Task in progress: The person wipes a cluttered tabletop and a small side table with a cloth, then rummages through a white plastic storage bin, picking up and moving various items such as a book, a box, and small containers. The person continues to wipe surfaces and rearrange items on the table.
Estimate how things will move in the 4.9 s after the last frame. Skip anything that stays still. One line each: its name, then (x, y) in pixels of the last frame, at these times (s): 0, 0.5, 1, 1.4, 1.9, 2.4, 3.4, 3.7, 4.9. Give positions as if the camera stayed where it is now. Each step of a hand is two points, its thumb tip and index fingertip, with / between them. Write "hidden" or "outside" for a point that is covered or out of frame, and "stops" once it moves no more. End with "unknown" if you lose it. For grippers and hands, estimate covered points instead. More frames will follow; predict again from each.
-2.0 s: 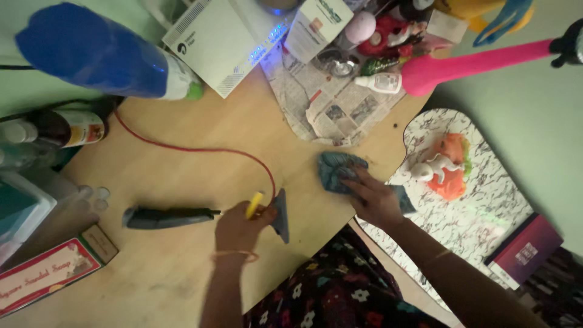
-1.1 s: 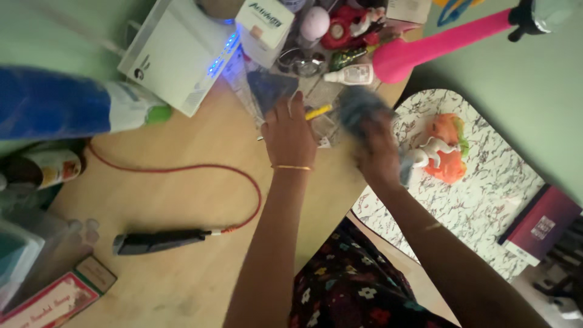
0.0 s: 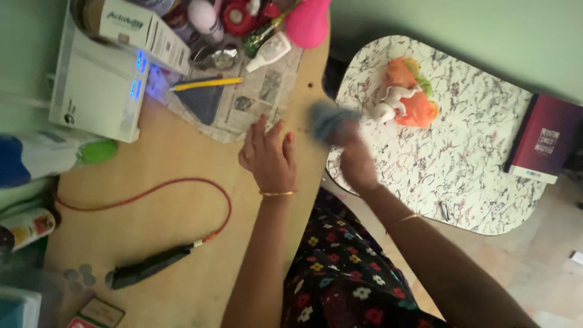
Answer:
blue patterned cloth: (330, 123) (313, 106) (430, 80) (401, 132) (404, 120) (438, 116) (373, 198) (479, 208) (503, 185)
orange toy scooter with white rider: (405, 95) (405, 95) (405, 95) (376, 112) (406, 78) (404, 73) (388, 90) (385, 90) (398, 96)
maroon and purple diary: (546, 139) (546, 139) (546, 139) (546, 139) (546, 139) (546, 139) (546, 139) (546, 139) (572, 136)
left hand: (290, 136)/(278, 122) (325, 136)/(309, 119) (380, 123)/(366, 96) (372, 112)/(351, 112) (384, 82)/(359, 79) (390, 73)/(364, 70) (379, 86)/(352, 88) (376, 86)/(349, 90) (390, 95)/(352, 99)
right hand: (344, 150)/(331, 134) (321, 137)/(314, 119) (429, 105)/(434, 83) (415, 130)/(407, 120) (371, 92)/(374, 82) (423, 130)/(435, 117) (381, 212)/(373, 202) (461, 212)/(479, 205) (504, 164)/(544, 152)

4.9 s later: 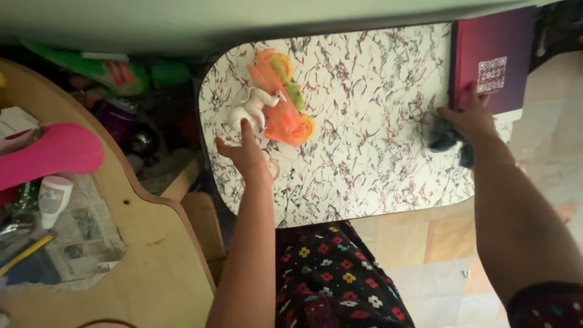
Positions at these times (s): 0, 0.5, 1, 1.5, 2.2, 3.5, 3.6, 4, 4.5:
blue patterned cloth: (446, 137) (369, 165) (383, 152) (376, 194) (281, 266) outside outside outside outside
orange toy scooter with white rider: (271, 102) (172, 186) stops
maroon and purple diary: (492, 68) (397, 89) (375, 99) (356, 133) (235, 244) (86, 254) stops
left hand: (246, 123)/(217, 137) (324, 144)/(290, 121) (348, 158)/(326, 138) (348, 169)/(325, 162) (203, 291)/(187, 278) outside outside outside outside
right hand: (440, 111)/(484, 77) (361, 138)/(375, 112) (383, 134)/(411, 119) (372, 171)/(384, 156) (272, 240)/(267, 225) outside outside outside outside

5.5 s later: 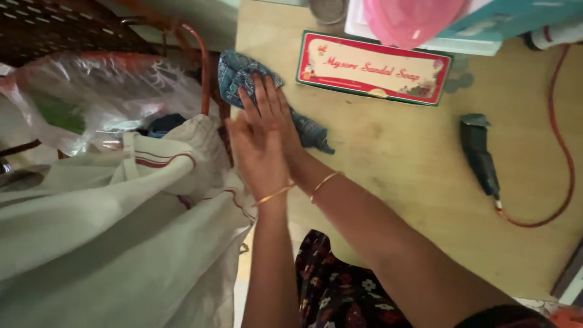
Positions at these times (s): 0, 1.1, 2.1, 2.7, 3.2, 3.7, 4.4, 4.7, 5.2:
blue patterned cloth: (251, 84) (411, 289) (527, 205) (532, 213) outside outside outside outside outside
maroon and purple diary: (574, 281) (574, 281) (574, 281) (574, 281) outside (544, 285) (580, 295) (562, 291) outside
black hair trimmer with red cord: (479, 155) (479, 155) (432, 186) (417, 152) stops
left hand: (274, 127)/(238, 117) (445, 229)/(439, 210) (441, 203)/(431, 175) (518, 241)/(524, 210) (582, 317)/outside (526, 307)/(524, 287) (539, 314)/(540, 296) (521, 322)/(529, 305) (534, 326)/(528, 307)
right hand: (243, 124)/(243, 89) (399, 303)/(383, 288) (500, 226)/(505, 202) (507, 238)/(502, 234) outside outside (576, 312)/outside outside outside

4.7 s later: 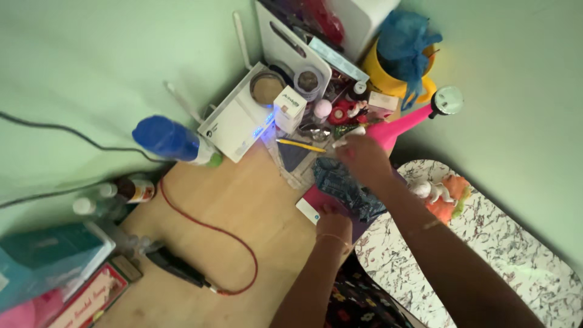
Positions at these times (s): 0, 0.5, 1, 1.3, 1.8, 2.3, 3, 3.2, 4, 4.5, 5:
maroon and purple diary: (332, 200) (340, 190) (340, 181) (334, 172) stops
AccuSure thermometer pack: (338, 60) (321, 41) (310, 25) (308, 0) (270, 4) (271, 81) (261, 125) (256, 97) stops
large black scissors: (290, 20) (290, 20) (290, 20) (290, 20) (290, 20) (261, 10) (298, 104) (303, 160) (317, 163) stops
red item in clear plastic bag: (323, 20) (323, 20) (323, 20) (323, 20) (323, 20) (323, 20) (323, 20) (323, 20) (319, 25) (313, 38) (260, 75)
left hand: (341, 245)/(340, 225) (346, 239)/(340, 227) (352, 229)/(331, 204) (338, 152)/(332, 155) (282, 82)/(268, 70) (275, 180)/(268, 173) (249, 198)/(230, 196) (232, 192)/(222, 194) (297, 155)/(290, 155) (319, 120)/(313, 117) (272, 60)/(271, 56)
right hand: (341, 151)/(344, 142) (331, 59)/(330, 35) (329, 49)/(332, 30) (331, 36)/(336, 17) (311, 53)/(297, 24) (284, 34)/(279, 16) (313, 125)/(304, 106) (317, 177)/(307, 159) (332, 53)/(335, 32) (327, 46)/(336, 37) (295, 77)/(296, 63)

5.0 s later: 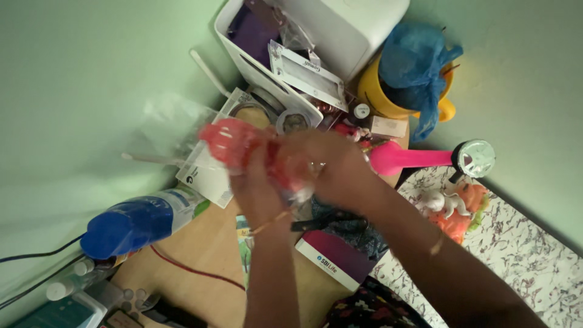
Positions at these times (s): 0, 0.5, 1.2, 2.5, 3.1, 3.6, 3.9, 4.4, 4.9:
red item in clear plastic bag: (251, 150) (247, 149) (273, 180) (268, 157) (271, 158) (271, 164) (274, 167) (278, 172) (277, 163)
white floral Gomati box: (308, 76) (306, 42) (234, 157) (236, 142) (238, 144) (238, 145) (242, 148) (246, 151) (242, 144)
purple round container: (252, 33) (252, 33) (252, 33) (252, 33) (252, 33) (258, 31) (279, 11) outside outside
left hand: (264, 140)/(261, 127) (254, 149)/(241, 135) (240, 152)/(232, 143) (245, 140)/(239, 134) (246, 142)/(239, 135) (246, 143)/(239, 136) (251, 145)/(243, 136) (255, 147)/(242, 137) (253, 140)/(247, 133)
right hand: (295, 159)/(294, 143) (331, 92)/(329, 81) (267, 20)/(276, 7) (307, 31)/(309, 25) (282, 48)/(262, 29) (274, 62)/(253, 11) (282, 47)/(291, 25) outside (308, 55)/(301, 38)

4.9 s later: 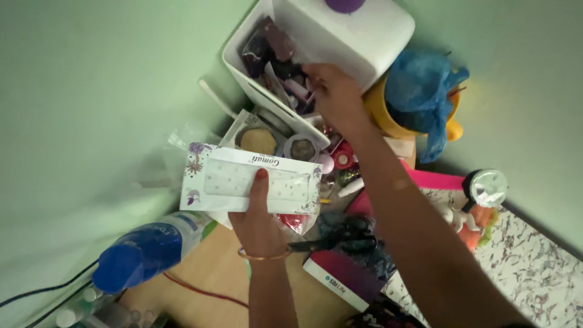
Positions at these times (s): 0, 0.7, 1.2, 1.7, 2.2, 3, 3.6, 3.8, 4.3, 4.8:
red item in clear plastic bag: (292, 222) (283, 213) (285, 213) (287, 213) (291, 210) (294, 198) (287, 197) (288, 196) (285, 194) (291, 193)
white floral Gomati box: (251, 179) (242, 167) (245, 169) (247, 169) (248, 169) (246, 162) (233, 163) (235, 163) (231, 162) (238, 161)
small black container: (286, 68) (283, 67) (386, 26) (382, 6) stops
white sachet with flower print: (276, 84) (276, 84) (276, 84) (276, 84) (279, 75) (290, 82) (285, 92) (282, 83) (283, 93) (283, 93)
white paper slip: hidden hidden hidden hidden hidden hidden hidden hidden (302, 80) (279, 77)
left hand: (261, 173)/(255, 164) (257, 163)/(243, 152) (261, 164)/(247, 152) (261, 165)/(248, 153) (263, 163)/(251, 153) (262, 151)/(250, 144) (254, 156)/(244, 148) (253, 157)/(245, 149) (249, 155)/(239, 148) (256, 157)/(247, 148)
right hand: (314, 81)/(307, 66) (282, 84)/(285, 60) (382, 47)/(395, 17) (375, 19)/outside (281, 93)/(284, 82) (306, 95)/(301, 80) (301, 114)/(291, 100) (285, 95)/(288, 93) (312, 74)/(314, 73) (285, 87)/(282, 77)

